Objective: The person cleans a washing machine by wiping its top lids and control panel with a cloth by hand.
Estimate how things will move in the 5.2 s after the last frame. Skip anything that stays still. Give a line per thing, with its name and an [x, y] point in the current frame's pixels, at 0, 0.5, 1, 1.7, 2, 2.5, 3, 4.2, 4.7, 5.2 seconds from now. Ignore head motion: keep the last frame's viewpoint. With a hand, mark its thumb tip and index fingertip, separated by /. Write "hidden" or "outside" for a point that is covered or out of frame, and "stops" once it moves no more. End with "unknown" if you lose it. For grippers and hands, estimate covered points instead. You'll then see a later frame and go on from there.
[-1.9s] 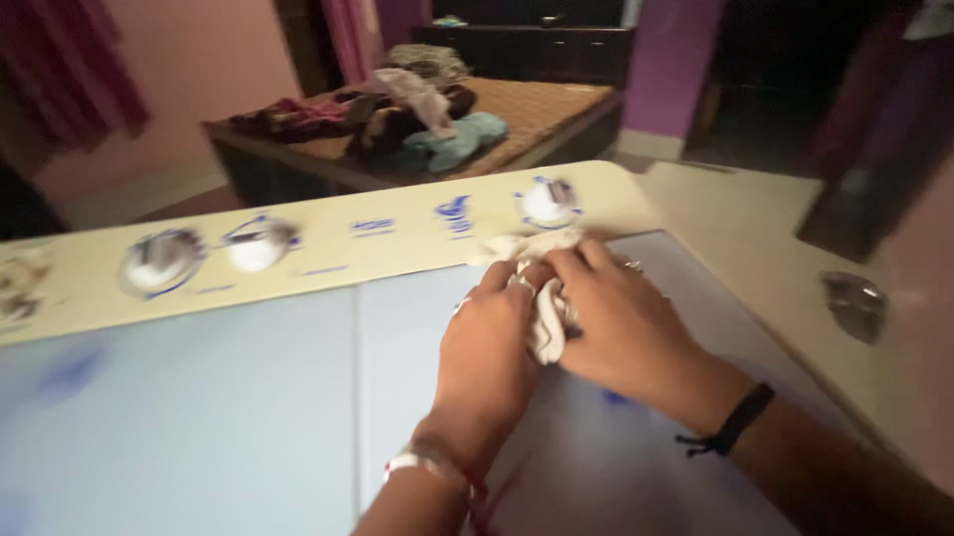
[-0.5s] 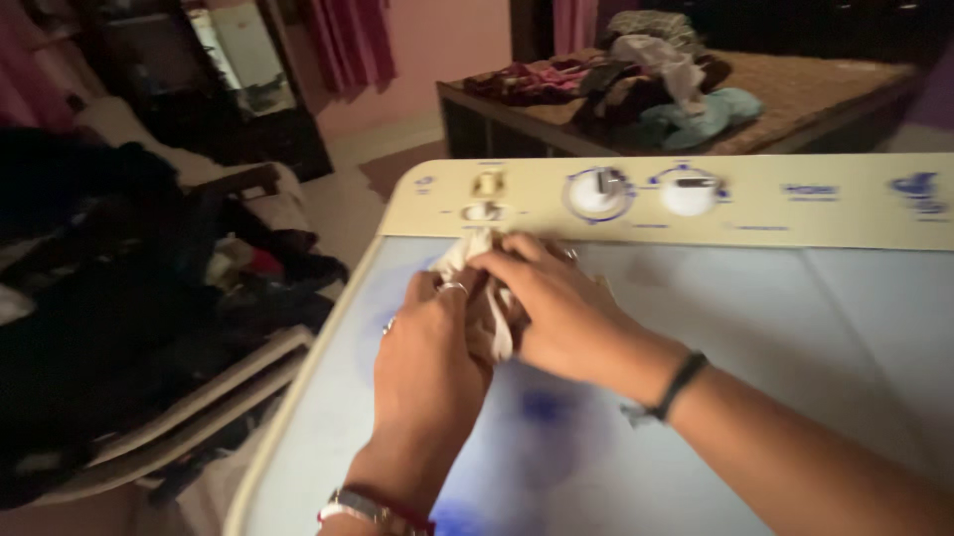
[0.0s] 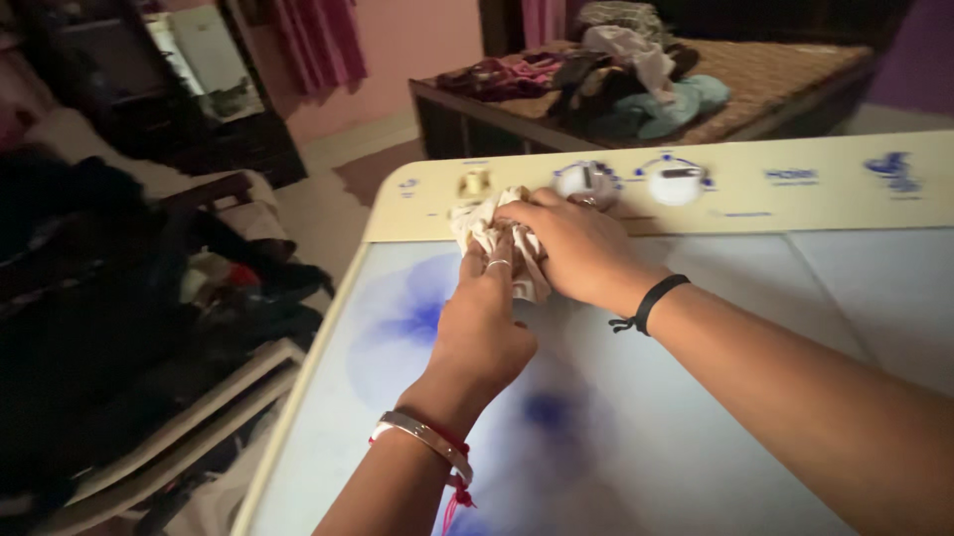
cream cleaning cloth: [499, 241] [798, 257] outside [565, 287] [394, 338] outside outside [502, 433] outside outside
left hand: [509, 331]/[507, 244] [832, 362]/[835, 261] outside [614, 346]/[557, 281] [471, 383]/[394, 322] outside/[529, 524] outside [506, 533]/[461, 474] outside outside
right hand: [535, 261]/[503, 217] [829, 284]/[811, 228] outside [588, 312]/[562, 254] [433, 338]/[383, 293] outside outside [556, 479]/[450, 435] outside outside

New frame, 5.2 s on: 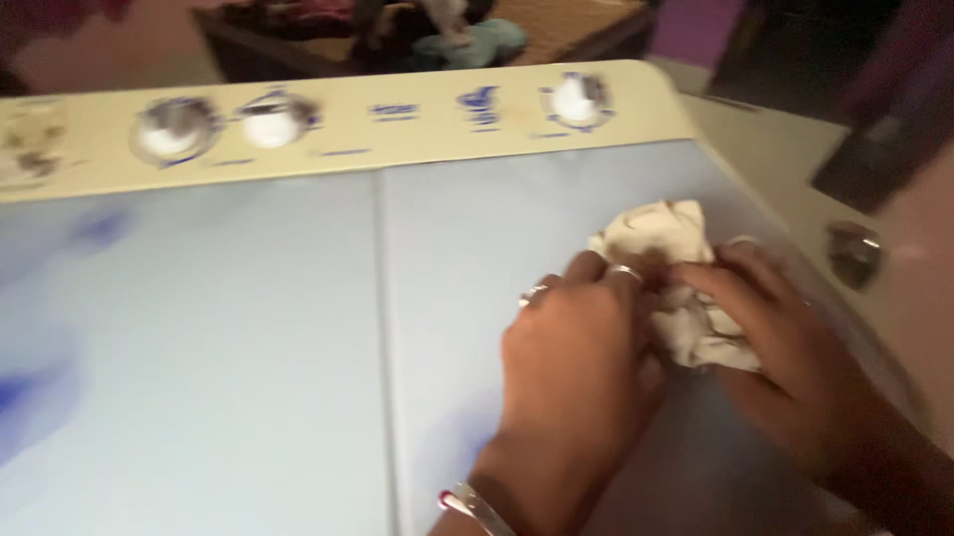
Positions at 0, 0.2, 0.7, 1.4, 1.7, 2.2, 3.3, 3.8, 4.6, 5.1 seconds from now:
cream cleaning cloth: [675, 283] [454, 272] outside [590, 359] [578, 331] [457, 320] [455, 384] [236, 286] [209, 323] [129, 342]
left hand: [642, 353]/[638, 300] [415, 346]/[402, 301] outside [576, 449]/[540, 406] [432, 277]/[403, 262] [453, 390]/[399, 281] [372, 358]/[350, 263] [388, 373]/[303, 244] [252, 343]/[163, 269] [139, 390]/[85, 303]
right hand: [730, 369]/[678, 275] [504, 338]/[437, 270] [24, 518]/outside [646, 366]/[627, 320] [639, 255]/[639, 193] [452, 366]/[460, 263] [447, 430]/[441, 354] [376, 310]/[360, 255] [530, 276]/[517, 256] [523, 285]/[510, 259]

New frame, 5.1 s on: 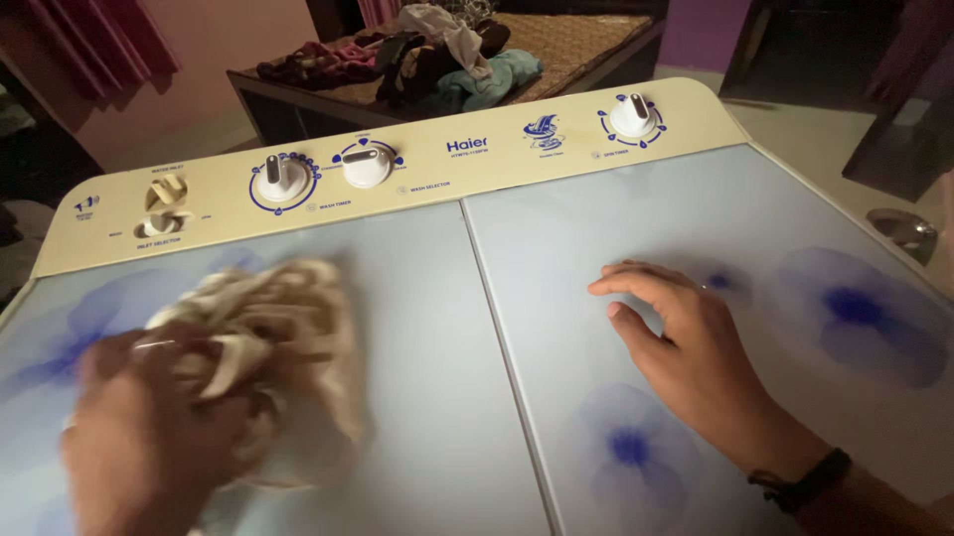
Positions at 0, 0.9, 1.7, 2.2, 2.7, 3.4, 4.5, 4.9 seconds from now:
cream cleaning cloth: [261, 357] [404, 312] [403, 324] [512, 322] [523, 315] [523, 312] [569, 337] [333, 320]
left hand: [267, 401]/[229, 321] [482, 367]/[427, 298] [398, 353]/[372, 320] [534, 386]/[517, 320] [525, 362]/[519, 332] [498, 371]/[489, 316] [571, 409]/[565, 369] [375, 357]/[353, 319]
right hand: [616, 311]/[602, 286] [578, 316]/[564, 269] [579, 308]/[572, 268] [583, 319]/[570, 266] [582, 313]/[578, 287] [591, 298]/[584, 278] [595, 286]/[591, 295] [596, 281]/[585, 282]

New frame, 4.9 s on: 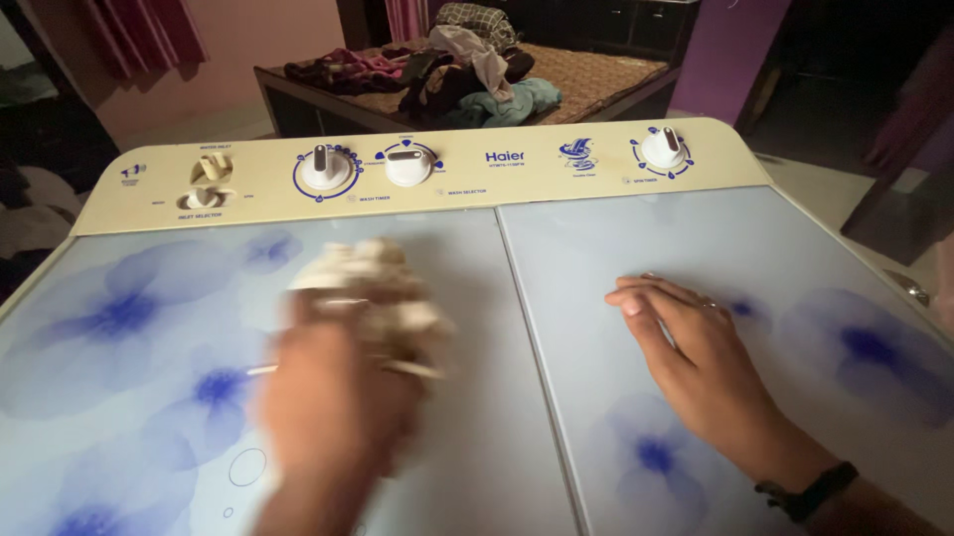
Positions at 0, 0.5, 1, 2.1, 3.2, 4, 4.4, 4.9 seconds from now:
cream cleaning cloth: [373, 316] [248, 351] [531, 372] [247, 381] [235, 417] [120, 416] [57, 425] [186, 413]
left hand: [409, 355]/[390, 317] [276, 369]/[215, 314] [480, 395]/[496, 358] [298, 442]/[251, 391] [218, 509]/[220, 444] [162, 474]/[105, 422] [86, 504]/[31, 461] [182, 495]/[145, 418]
right hand: [629, 300]/[614, 301] [640, 286]/[616, 287] [630, 288]/[609, 290] [460, 318]/[462, 282] [185, 415]/[208, 361] [210, 416]/[220, 371] [242, 382]/[251, 348] [237, 382]/[247, 320]

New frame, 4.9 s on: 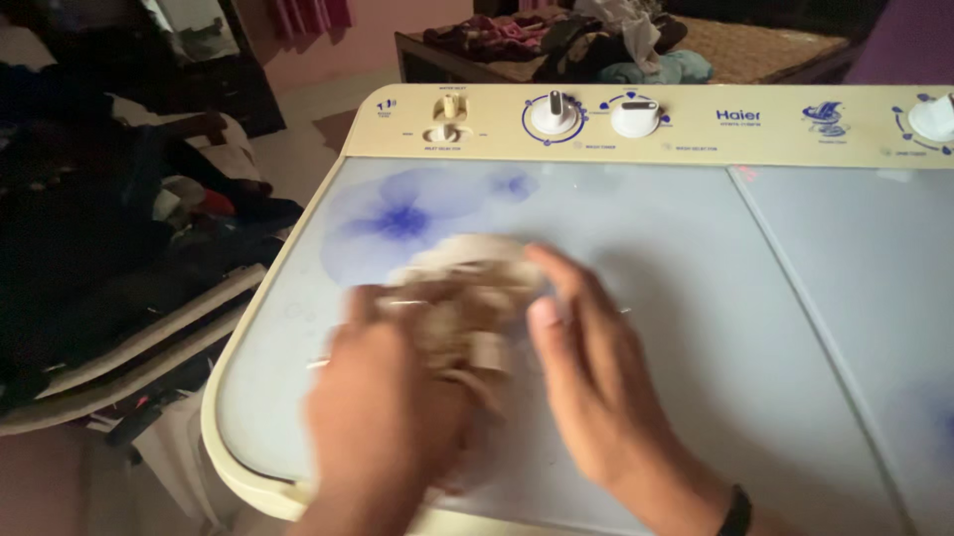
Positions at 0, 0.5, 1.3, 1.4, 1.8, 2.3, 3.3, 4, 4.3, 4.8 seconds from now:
cream cleaning cloth: [462, 320] [696, 333] outside outside outside [495, 162] [571, 370] outside [849, 409] outside
left hand: [456, 387]/[430, 315] [719, 452]/[700, 338] outside outside outside [453, 187]/[450, 166] [577, 420]/[554, 406] outside [898, 480]/[814, 383] [950, 505]/[944, 398]
right hand: [558, 301]/[545, 251] [782, 443]/[742, 367] outside outside outside [474, 187]/[480, 136] [676, 476]/[591, 356] outside [928, 517]/[835, 352] outside/[929, 443]

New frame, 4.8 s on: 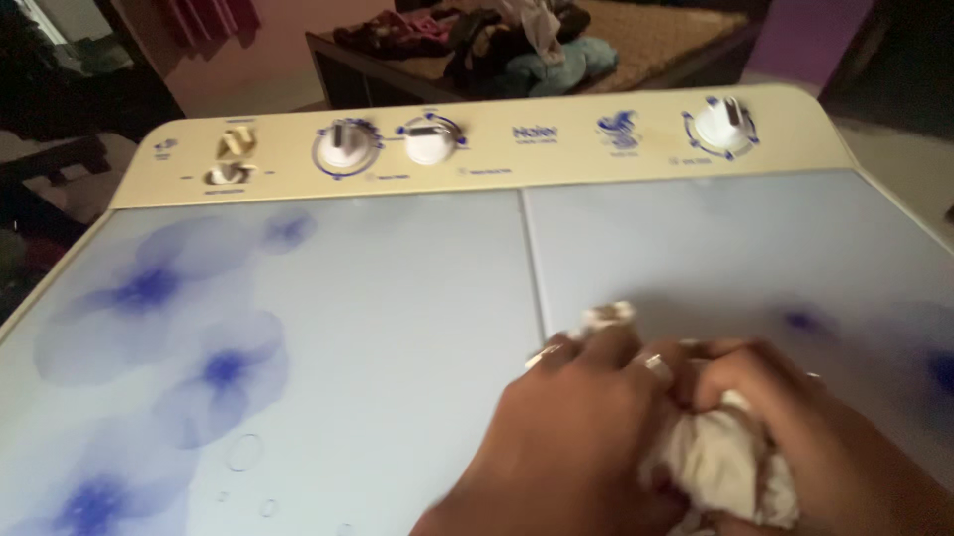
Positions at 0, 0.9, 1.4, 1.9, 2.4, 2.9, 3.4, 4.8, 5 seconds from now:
cream cleaning cloth: [701, 432] [154, 294] [618, 272] outside [747, 380] outside [429, 213] [807, 331] [766, 371]
left hand: [661, 486]/[660, 381] [150, 312]/[109, 249] [624, 317]/[614, 240] outside [692, 431]/[716, 340] outside [402, 229]/[400, 191] [769, 354]/[767, 278] [730, 422]/[731, 330]
right hand: [689, 513]/[691, 418] [180, 311]/[132, 246] [631, 310]/[638, 242] outside [786, 438]/[759, 339] outside [427, 235]/[419, 175] [784, 354]/[781, 263] [776, 426]/[756, 317]

